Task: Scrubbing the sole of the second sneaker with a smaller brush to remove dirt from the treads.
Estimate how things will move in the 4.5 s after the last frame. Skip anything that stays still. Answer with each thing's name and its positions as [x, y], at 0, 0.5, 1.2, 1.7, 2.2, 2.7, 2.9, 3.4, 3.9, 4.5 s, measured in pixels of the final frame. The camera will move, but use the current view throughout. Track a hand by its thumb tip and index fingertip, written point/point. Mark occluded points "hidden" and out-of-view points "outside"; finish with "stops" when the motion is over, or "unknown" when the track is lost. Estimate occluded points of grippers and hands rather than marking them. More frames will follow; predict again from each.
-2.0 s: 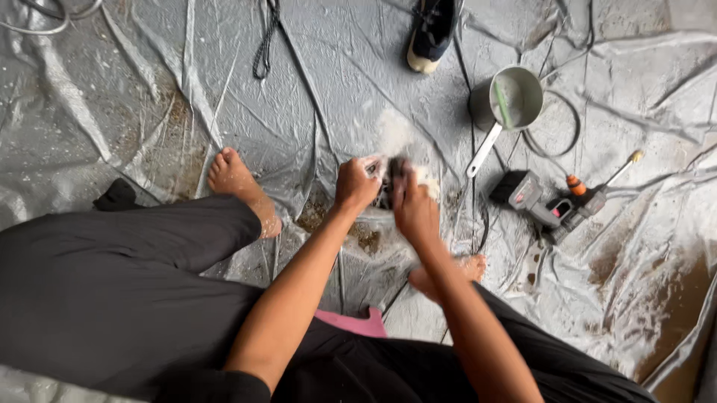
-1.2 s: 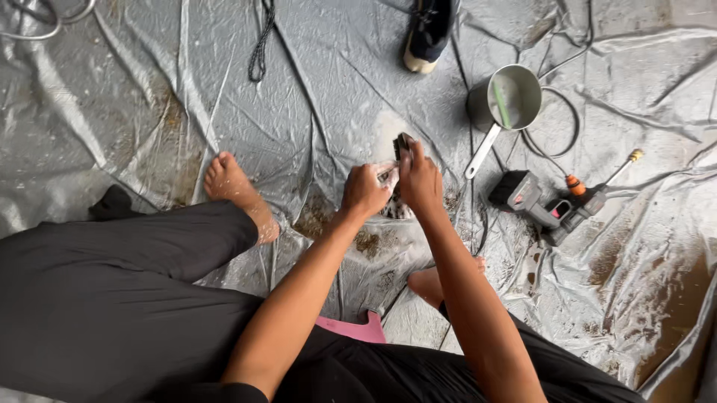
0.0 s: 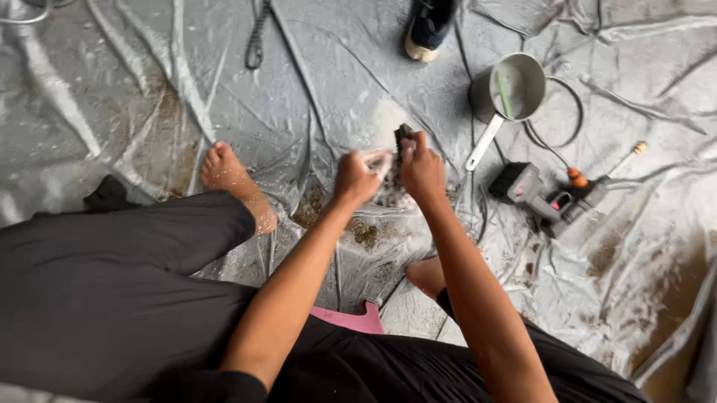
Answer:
soapy sneaker with treaded sole: [391, 187] [399, 163] [404, 156] [389, 159] [384, 158] [373, 162] [374, 168] [378, 200] [383, 190] [365, 156]
small dark scrub brush: [404, 141] [489, 132] [513, 98] [401, 124] [402, 146] [395, 156] [389, 165] [396, 166] [408, 156] [383, 146]
left hand: [392, 159]/[389, 158] [388, 144]/[388, 139] [391, 160]/[385, 133] [402, 182]/[386, 137] [390, 169]/[380, 133] [371, 127]/[383, 132] [371, 127]/[384, 136] [378, 155]/[387, 151] [391, 141]/[395, 143] [375, 124]/[374, 116]
right hand: [404, 141]/[406, 140] [481, 129]/[492, 124] [514, 107]/[518, 108] [400, 135]/[404, 121] [402, 160]/[411, 148] [389, 172]/[397, 143] [374, 174]/[394, 154] [391, 164]/[402, 158] [407, 155]/[410, 151] [365, 156]/[386, 136]

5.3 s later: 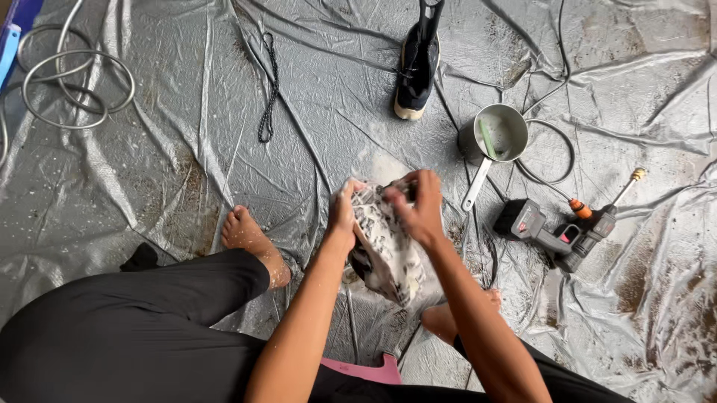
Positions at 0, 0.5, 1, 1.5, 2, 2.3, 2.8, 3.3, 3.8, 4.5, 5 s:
soapy sneaker with treaded sole: [384, 243] [379, 256] [386, 253] [387, 256] [387, 257] [391, 260] [394, 252] [391, 250] [394, 241] [391, 241] [389, 227]
small dark scrub brush: [401, 193] [370, 222] [386, 209] [390, 206] [379, 226] [380, 224] [409, 196] [397, 202] [428, 187] [431, 192] [412, 198]
left hand: [355, 184]/[364, 191] [358, 187]/[364, 192] [357, 190]/[363, 194] [369, 193]/[375, 199] [360, 183]/[372, 186] [361, 192]/[375, 201] [363, 191]/[373, 195] [363, 192]/[376, 193] [363, 185]/[381, 173] [349, 179]/[370, 165] [366, 196]/[377, 187]
right hand: [388, 194]/[405, 182] [345, 240]/[367, 210] [368, 215]/[388, 191] [374, 215]/[394, 189] [354, 240]/[376, 213] [358, 240]/[379, 211] [392, 205]/[413, 185] [380, 209]/[400, 185] [430, 180]/[433, 179] [392, 225]/[410, 192] [389, 212]/[420, 186]

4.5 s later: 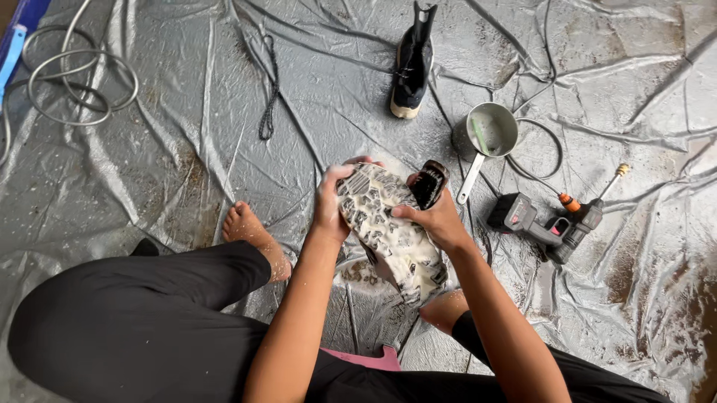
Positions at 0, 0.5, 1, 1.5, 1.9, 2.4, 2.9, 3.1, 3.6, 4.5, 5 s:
soapy sneaker with treaded sole: [390, 231] [388, 220] [382, 225] [381, 223] [380, 221] [380, 217] [375, 214] [374, 210] [367, 202] [383, 216] [379, 224]
small dark scrub brush: [428, 184] [410, 188] [382, 209] [410, 190] [391, 202] [415, 188] [386, 208] [410, 192] [405, 197] [390, 201] [413, 190]
left hand: [349, 171]/[369, 158] [366, 190]/[375, 182] [381, 184]/[378, 181] [371, 181]/[367, 185] [369, 177]/[366, 186] [372, 178]/[364, 169] [356, 176]/[346, 172] [351, 175]/[348, 173] [336, 175]/[335, 170] [372, 175]/[371, 169] [366, 181]/[364, 194]
right hand: [391, 216]/[407, 185] [388, 201]/[418, 178] [360, 227]/[391, 192] [395, 193]/[418, 177] [368, 210]/[394, 185] [401, 189]/[420, 179] [366, 220]/[392, 190] [390, 200]/[416, 181] [383, 203]/[411, 183] [371, 208]/[401, 184] [402, 188]/[423, 176]

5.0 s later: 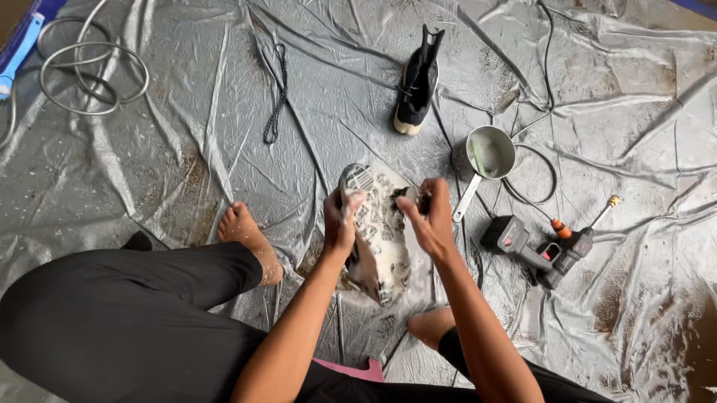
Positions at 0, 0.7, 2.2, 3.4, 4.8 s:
soapy sneaker with treaded sole: [375, 232] [379, 233] [371, 226] [369, 185] [376, 198]
small dark scrub brush: [411, 201] [410, 197] [418, 194] [497, 163] [372, 210]
left hand: [366, 189]/[363, 202] [365, 195]/[364, 202] [355, 200]/[354, 184] [366, 197]/[341, 179] [327, 202]/[349, 194]
right hand: [400, 199]/[421, 189] [393, 200]/[418, 185] [403, 195]/[427, 186] [490, 166]/[501, 162] [375, 221]/[375, 210]

